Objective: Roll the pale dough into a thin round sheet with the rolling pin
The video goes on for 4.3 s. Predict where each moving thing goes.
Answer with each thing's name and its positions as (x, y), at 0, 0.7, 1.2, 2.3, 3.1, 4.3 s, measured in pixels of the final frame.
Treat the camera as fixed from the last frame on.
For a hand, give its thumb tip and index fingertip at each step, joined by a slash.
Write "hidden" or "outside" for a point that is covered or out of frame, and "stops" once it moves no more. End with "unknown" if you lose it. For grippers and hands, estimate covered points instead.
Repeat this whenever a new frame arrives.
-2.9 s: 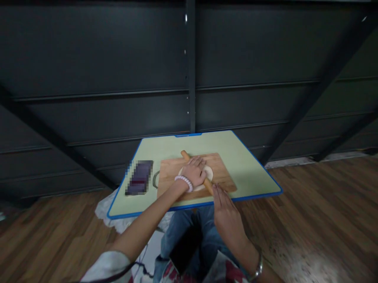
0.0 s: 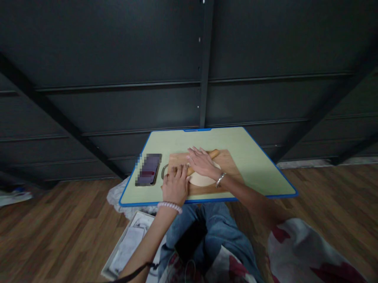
wooden rolling pin: (191, 169) (199, 173) (196, 164) (197, 168) (194, 175) (210, 167)
left hand: (188, 177)/(187, 166) (199, 176)/(189, 164) (189, 157)/(184, 153) (189, 161)/(189, 154) (194, 163)/(192, 158) (211, 146)/(209, 149)
right hand: (187, 158)/(188, 150) (206, 177)/(200, 166) (198, 157)/(195, 151) (203, 169)/(202, 161) (212, 201)/(203, 185) (222, 180)/(218, 167)

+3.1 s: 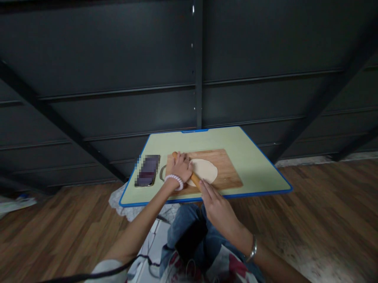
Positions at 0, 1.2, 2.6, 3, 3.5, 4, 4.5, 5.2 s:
wooden rolling pin: (191, 175) (207, 166) (203, 167) (200, 171) (195, 175) (192, 177) (190, 180) (186, 180)
left hand: (191, 162)/(189, 158) (207, 145)/(206, 149) (208, 155)/(209, 146) (198, 163)/(199, 154) (192, 171)/(196, 165) (189, 177)/(193, 172) (186, 183)/(188, 178) (184, 185)/(189, 173)
right hand: (208, 198)/(199, 183) (218, 178)/(214, 166) (223, 185)/(216, 173) (217, 183)/(215, 175) (213, 191)/(205, 180) (213, 191)/(207, 181) (216, 191)/(206, 181) (204, 178)/(198, 168)

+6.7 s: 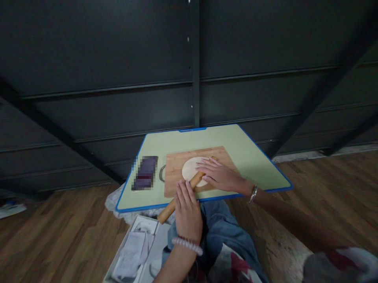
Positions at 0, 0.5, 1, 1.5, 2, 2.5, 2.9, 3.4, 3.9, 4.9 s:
wooden rolling pin: (187, 189) (188, 181) (179, 180) (187, 185) (188, 171) (188, 162) (188, 162) (190, 174) (200, 166) (198, 160)
left hand: (191, 200)/(186, 183) (188, 204)/(187, 185) (175, 194)/(173, 183) (181, 197)/(190, 180) (193, 166)/(191, 154) (192, 150)/(190, 146) (190, 150)/(187, 146) (193, 179)/(192, 165) (192, 160)/(195, 151) (195, 151)/(192, 146)
right hand: (203, 178)/(194, 170) (180, 173)/(172, 168) (163, 169)/(159, 163) (194, 181)/(191, 168) (199, 179)/(200, 163) (199, 153)/(198, 149) (202, 152)/(201, 148) (210, 181)/(207, 168) (209, 175)/(214, 162) (217, 153)/(214, 148)

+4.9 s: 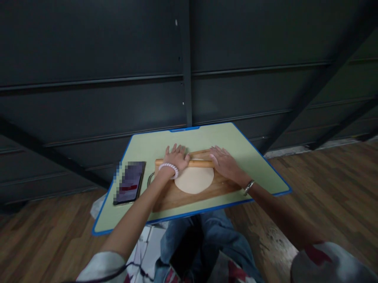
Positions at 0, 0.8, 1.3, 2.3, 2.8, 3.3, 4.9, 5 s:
wooden rolling pin: (192, 164) (191, 183) (186, 187) (180, 168) (182, 182) (189, 189) (222, 154) (222, 157)
left hand: (189, 154)/(185, 149) (181, 186)/(186, 176) (188, 194)/(179, 177) (175, 161)/(172, 153) (182, 181)/(178, 169) (178, 197)/(186, 186) (205, 181)/(207, 176) (208, 182)/(206, 174)
right hand: (212, 157)/(209, 150) (218, 196)/(219, 179) (208, 181)/(202, 169) (185, 151)/(182, 146) (197, 176)/(192, 166) (206, 190)/(199, 183) (227, 159)/(223, 166) (227, 159)/(223, 167)

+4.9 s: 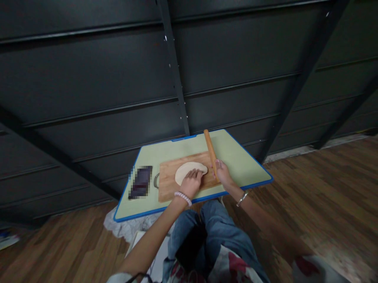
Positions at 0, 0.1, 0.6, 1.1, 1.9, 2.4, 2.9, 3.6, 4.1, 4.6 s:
wooden rolling pin: (211, 154) (212, 156) (214, 155) (211, 154) (189, 178) (185, 177) (181, 171) (184, 169) (186, 180) (187, 176)
pale round dough sheet: (191, 174) (191, 174) (193, 166) (188, 174) stops
left hand: (200, 177)/(202, 174) (203, 178)/(201, 172) (190, 151)/(190, 157) (179, 155)/(180, 152) (181, 174)/(182, 165) (185, 178)/(174, 168) (178, 164)/(171, 161) (173, 165)/(170, 161) (182, 184)/(176, 173) (184, 175)/(177, 165)

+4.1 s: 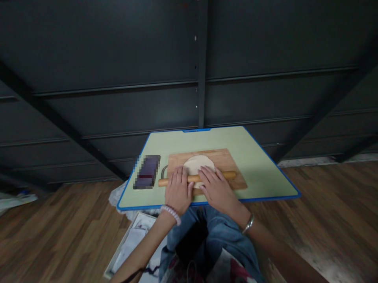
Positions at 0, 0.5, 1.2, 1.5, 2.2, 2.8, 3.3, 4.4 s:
wooden rolling pin: (197, 178) (198, 174) (196, 161) (195, 158) (195, 163) (198, 173) (205, 172) (204, 170)
left hand: (192, 182)/(186, 169) (195, 173)/(188, 159) (192, 150)/(190, 150) (191, 146)/(189, 150) (191, 153)/(191, 151) (197, 165)/(195, 154) (208, 161)/(208, 153) (204, 161)/(207, 153)
right hand: (200, 186)/(197, 172) (203, 181)/(200, 166) (202, 153)/(200, 151) (200, 146)/(199, 147) (202, 162)/(206, 156) (209, 200)/(201, 179) (208, 192)/(209, 177) (215, 194)/(209, 177)

